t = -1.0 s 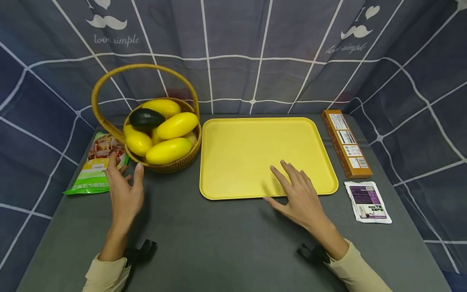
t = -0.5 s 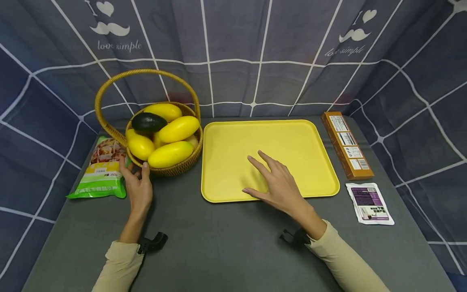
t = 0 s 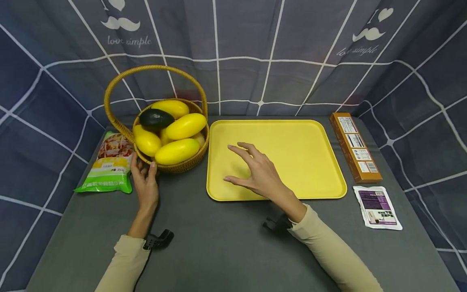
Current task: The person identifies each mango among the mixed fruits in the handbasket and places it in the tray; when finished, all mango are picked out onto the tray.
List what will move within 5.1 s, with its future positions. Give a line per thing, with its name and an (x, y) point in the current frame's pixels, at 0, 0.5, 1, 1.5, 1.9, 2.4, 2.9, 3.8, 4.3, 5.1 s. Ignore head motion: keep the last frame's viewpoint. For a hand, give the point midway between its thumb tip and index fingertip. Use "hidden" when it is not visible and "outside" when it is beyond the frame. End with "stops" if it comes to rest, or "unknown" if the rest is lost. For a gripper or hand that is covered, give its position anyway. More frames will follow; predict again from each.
yellow mango: (177, 152) (177, 152) (175, 151) (175, 152) (174, 151) (178, 150) (203, 147) (229, 146) (225, 142) (224, 140)
right hand: (225, 164) (189, 153) (173, 150) (168, 153) (167, 152) (174, 152) (201, 149) (226, 148) stops

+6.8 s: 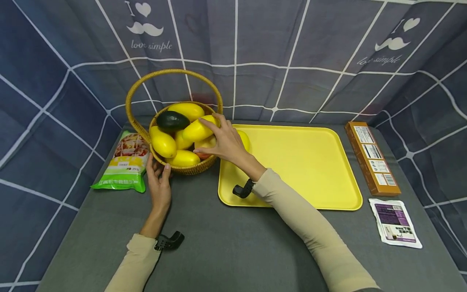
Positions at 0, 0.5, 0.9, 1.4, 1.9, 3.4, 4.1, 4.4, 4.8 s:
yellow mango: (200, 129) (203, 130) (205, 131) (215, 131) (242, 131) (262, 145) stops
right hand: (194, 135) (196, 133) (198, 133) (210, 135) (239, 136) (260, 148) (262, 149) (263, 148) (248, 143)

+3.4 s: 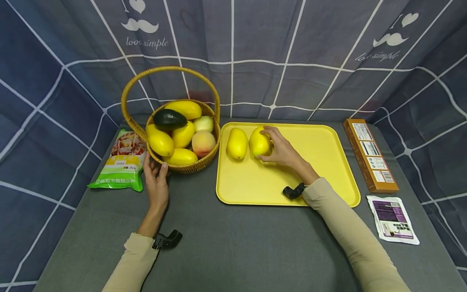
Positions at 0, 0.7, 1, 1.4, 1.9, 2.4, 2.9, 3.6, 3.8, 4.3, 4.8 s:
right hand: (258, 146) (260, 147) (261, 146) (246, 141) (210, 144) (190, 145) (185, 123) (180, 121) (180, 122) (182, 119) (189, 120)

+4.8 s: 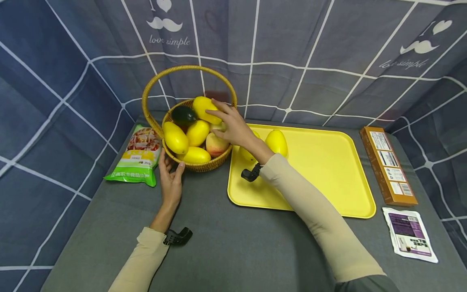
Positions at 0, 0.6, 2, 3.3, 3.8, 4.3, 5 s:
yellow mango: (207, 110) (216, 130) (230, 140) (302, 146) stops
right hand: (206, 120) (218, 139) (224, 147) (299, 150) (297, 151) (296, 151) (291, 145)

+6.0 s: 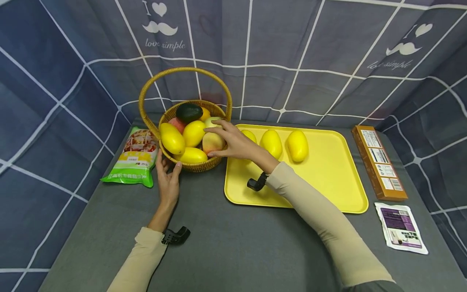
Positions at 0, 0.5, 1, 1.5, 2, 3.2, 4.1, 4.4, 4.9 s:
yellow mango: (194, 134) (194, 133) (195, 130) (204, 129) (210, 131) (244, 168) (246, 181) stops
right hand: (204, 142) (189, 138) (189, 138) (200, 129) (205, 129) (241, 171) (242, 183) stops

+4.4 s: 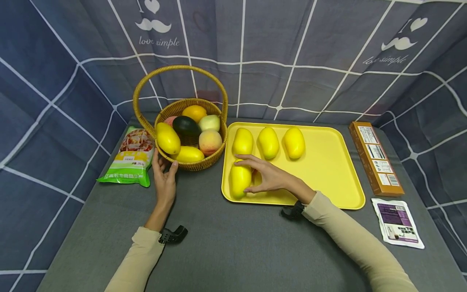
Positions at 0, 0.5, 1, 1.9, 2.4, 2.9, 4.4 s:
yellow mango: (168, 139) (168, 139) (168, 139) (168, 139) (168, 139) (167, 138) (193, 127)
right hand: (238, 180) (239, 179) (243, 176) (226, 160) (186, 149) (165, 145) (192, 140)

